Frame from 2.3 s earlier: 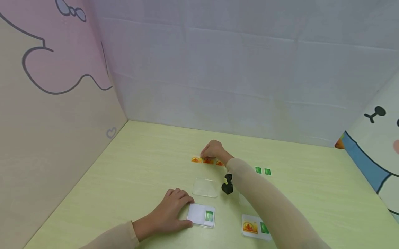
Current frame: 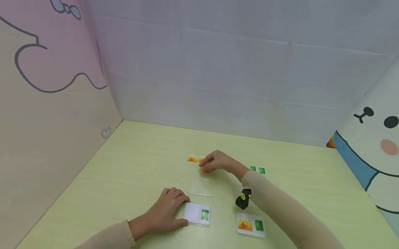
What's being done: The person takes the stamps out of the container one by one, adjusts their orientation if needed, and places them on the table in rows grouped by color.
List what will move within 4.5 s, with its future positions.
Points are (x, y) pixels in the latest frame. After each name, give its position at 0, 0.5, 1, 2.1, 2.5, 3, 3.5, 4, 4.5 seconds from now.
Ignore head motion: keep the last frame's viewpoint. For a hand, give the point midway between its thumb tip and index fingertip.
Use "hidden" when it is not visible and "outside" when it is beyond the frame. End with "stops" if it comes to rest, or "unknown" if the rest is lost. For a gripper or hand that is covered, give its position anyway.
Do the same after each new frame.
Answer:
right hand: (200, 168) (202, 172) (204, 175) (203, 186) (204, 191) (204, 196) (205, 200) stops

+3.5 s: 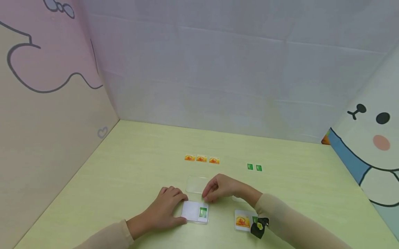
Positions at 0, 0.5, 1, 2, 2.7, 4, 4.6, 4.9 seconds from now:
right hand: (203, 199) (204, 202) (204, 202) (202, 210) (202, 209) (202, 207) (203, 203) (203, 203)

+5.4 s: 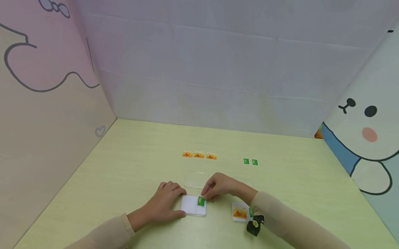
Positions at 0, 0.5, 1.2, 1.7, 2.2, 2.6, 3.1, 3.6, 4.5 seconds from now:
right hand: (202, 197) (203, 197) (203, 197) (203, 195) (203, 195) (203, 194) (204, 195) (206, 194) (208, 192)

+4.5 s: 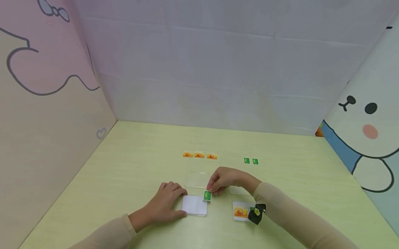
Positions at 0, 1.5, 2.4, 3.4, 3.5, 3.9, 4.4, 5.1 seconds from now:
green stamp: (208, 196) (214, 191) (220, 188) (223, 183) (223, 182) (224, 180) (226, 178) (230, 176)
right hand: (209, 192) (215, 188) (220, 185) (224, 179) (224, 179) (225, 177) (227, 175) (231, 174)

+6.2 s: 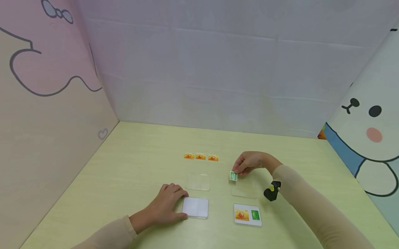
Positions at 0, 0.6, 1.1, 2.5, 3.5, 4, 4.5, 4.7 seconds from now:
green stamp: (233, 176) (234, 175) (234, 173) (237, 168) (238, 164) stops
right hand: (234, 173) (235, 172) (235, 171) (237, 165) (238, 162) stops

